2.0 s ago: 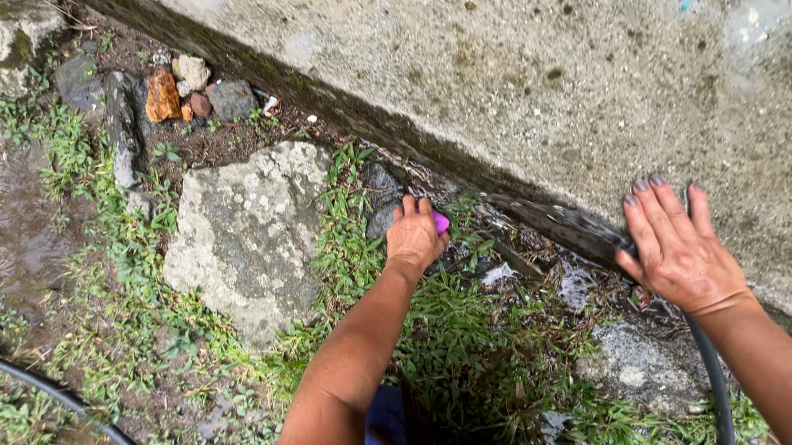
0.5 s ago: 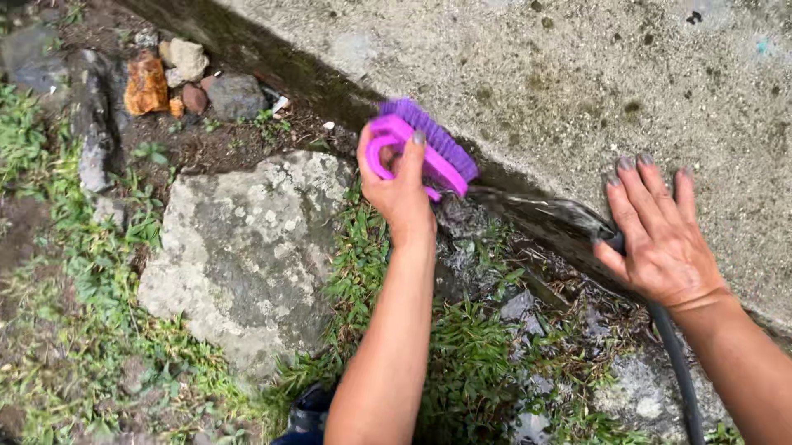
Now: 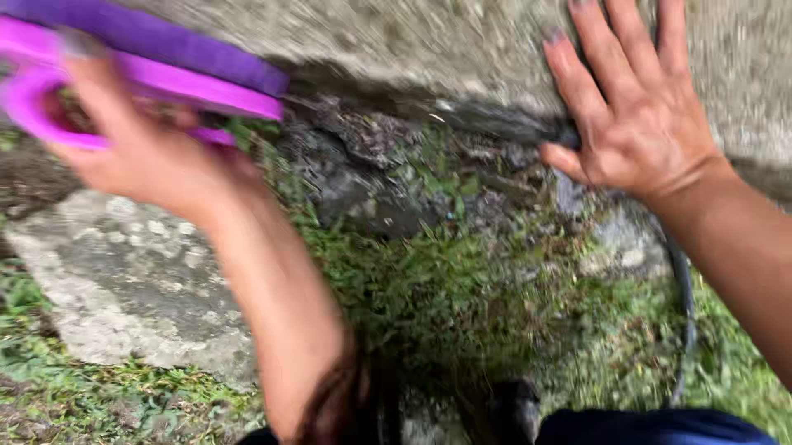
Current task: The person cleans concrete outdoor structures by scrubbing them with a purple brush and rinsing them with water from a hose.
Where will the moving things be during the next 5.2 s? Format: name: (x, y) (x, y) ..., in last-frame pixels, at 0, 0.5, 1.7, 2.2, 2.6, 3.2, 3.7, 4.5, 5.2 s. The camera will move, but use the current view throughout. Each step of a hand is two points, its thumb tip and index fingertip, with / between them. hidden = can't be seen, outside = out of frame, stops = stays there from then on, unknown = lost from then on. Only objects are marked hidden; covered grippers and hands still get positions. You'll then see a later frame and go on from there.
purple scrub brush: (142, 77) (204, 73) (439, 182) (462, 177) (377, 150) (466, 168) outside outside outside
black garden hose: (682, 290) (568, 137) (646, 305) (673, 327) (682, 320) (569, 148) (596, 120) outside outside
left hand: (152, 90)/(131, 83) (168, 66)/(181, 62) (427, 172)/(370, 161) (468, 163)/(399, 149) (367, 144)/(336, 135) (446, 147)/(414, 138) outside outside outside
right hand: (548, 151)/(566, 40) (545, 160)/(584, 45) (528, 186)/(550, 88) (530, 175)/(557, 77) (538, 167)/(567, 69) (543, 158)/(577, 53) (578, 137)/(610, 26) (622, 105)/outside (630, 72)/outside

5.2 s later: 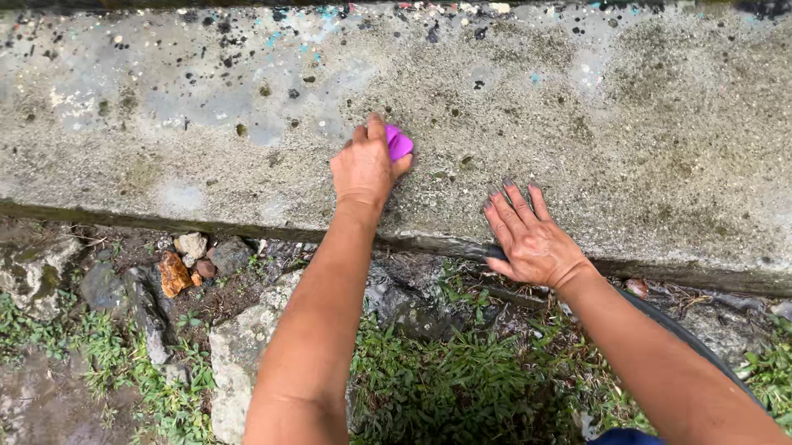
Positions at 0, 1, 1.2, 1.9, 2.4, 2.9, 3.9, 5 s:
purple scrub brush: (396, 142) (423, 154) (456, 185) (350, 146) (289, 255) (440, 278) (392, 268) (362, 175)
black garden hose: (674, 329) (691, 286) (652, 275) (677, 279) (657, 265) (520, 221) (539, 227) (542, 235)
left hand: (409, 160)/(373, 114) (434, 168)/(405, 144) (449, 206)/(426, 169) (366, 161)/(335, 138) (293, 242)/(259, 248) (416, 268)/(397, 270) (414, 266)/(376, 260) (376, 194)/(340, 163)
right hand: (490, 263)/(492, 208) (500, 214)/(518, 166) (492, 216)/(509, 166) (494, 212)/(513, 163) (499, 222)/(513, 169) (502, 227)/(515, 176) (517, 222)/(535, 171) (522, 239)/(541, 193)

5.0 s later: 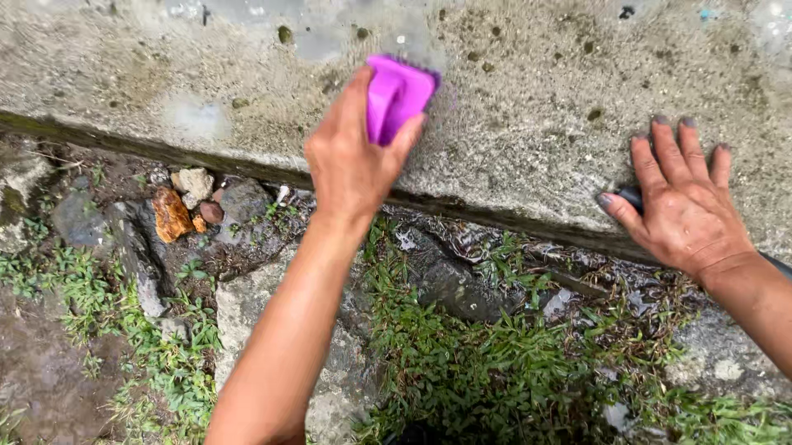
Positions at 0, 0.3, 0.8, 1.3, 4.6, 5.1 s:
purple scrub brush: (398, 96) (326, 93) (343, 108) (330, 113) (303, 238) (377, 287)
black garden hose: (631, 198) (785, 284) outside (757, 207) (550, 148) (584, 131)
left hand: (414, 127)/(367, 73) (340, 110)/(301, 67) (354, 122)/(321, 94) (350, 130)/(311, 111) (309, 232)/(295, 228) (426, 266)/(415, 261)
right hand: (605, 201)/(638, 139) (620, 215)/(661, 153) (736, 215)/(748, 212) (597, 89)/(594, 141) (566, 139)/(576, 141) (587, 116)/(593, 116)

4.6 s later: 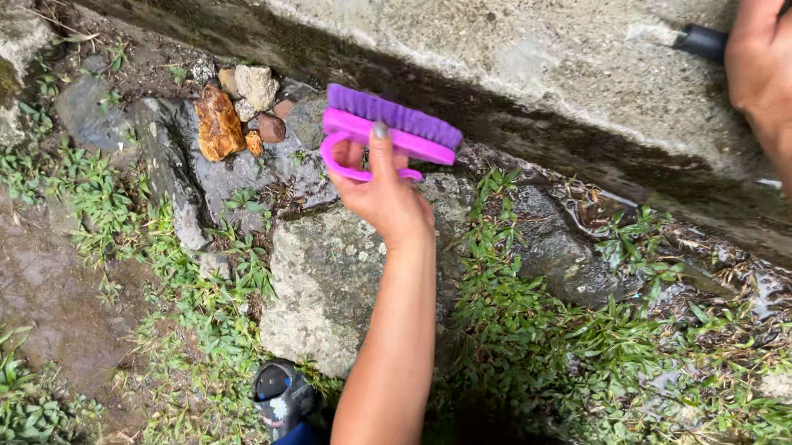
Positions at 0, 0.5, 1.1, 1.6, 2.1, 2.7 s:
purple scrub brush: (391, 133) (532, 193) (502, 196) (535, 219) (448, 285) (444, 309)
black garden hose: (703, 43) (753, 20) (734, 25) (748, 53) (706, 85) (697, 77)
left hand: (380, 135)/(351, 134) (545, 185)/(518, 182) (547, 196)/(493, 160) (579, 234)/(538, 185) (491, 299)/(482, 250) (506, 152)/(513, 161)
right hand: (742, 24)/(740, 34) outside/(768, 1) outside outside (780, 49)/(780, 44) (766, 36)/(770, 56)

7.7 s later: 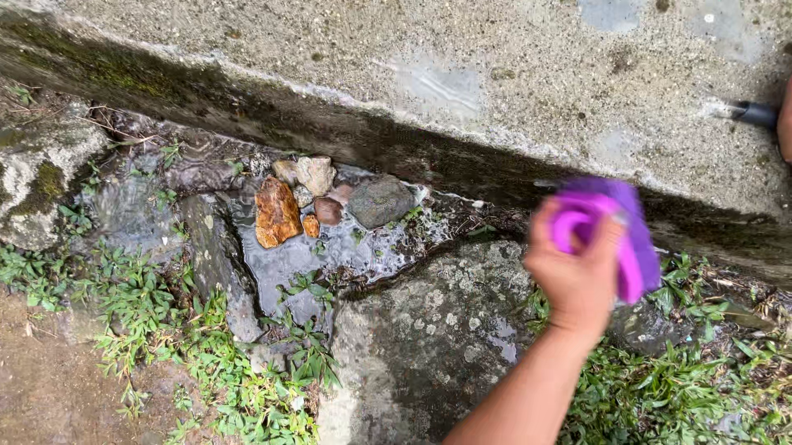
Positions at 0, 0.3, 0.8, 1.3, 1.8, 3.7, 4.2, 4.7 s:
purple scrub brush: (606, 235) (226, 176) (361, 183) (556, 256) (588, 259) (548, 225) (276, 112) (312, 142)
black garden hose: (756, 114) (740, 92) (712, 95) (712, 122) (709, 121) hidden hidden (689, 123)
left hand: (578, 205)/(549, 191) (167, 176)/(195, 181) (334, 170)/(318, 168) (563, 234)/(535, 218) (593, 230)/(579, 221) (500, 206)/(483, 188) (240, 107)/(262, 123) (278, 134)/(298, 142)
right hand: (770, 66)/(762, 50) outside/(786, 18) (739, 43)/(747, 0) (738, 78)/(756, 35) (740, 99)/(739, 89) unknown

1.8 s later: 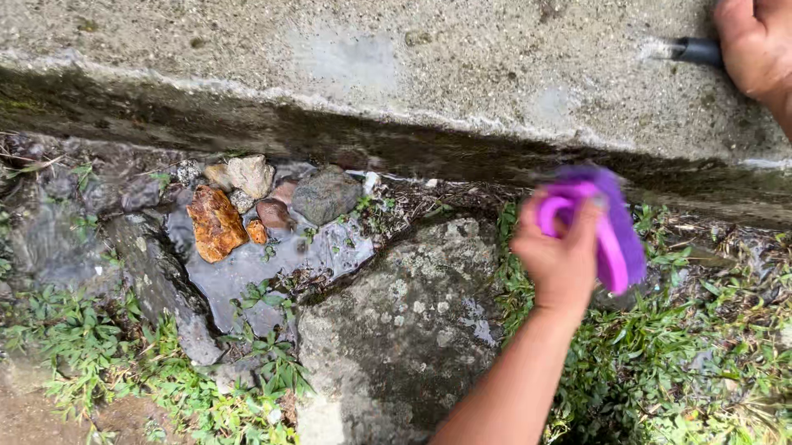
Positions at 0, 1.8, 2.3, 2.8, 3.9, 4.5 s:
purple scrub brush: (596, 227) (547, 202) (245, 154) (292, 170) (469, 206) (508, 205)
black garden hose: (699, 51) hidden hidden (679, 57) (683, 76) (690, 57)
left hand: (596, 197)/(579, 190) (493, 193)/(473, 177) (206, 161)/(234, 167) (256, 172)/(279, 173) (442, 212)/(460, 213) (487, 206)/(501, 210)

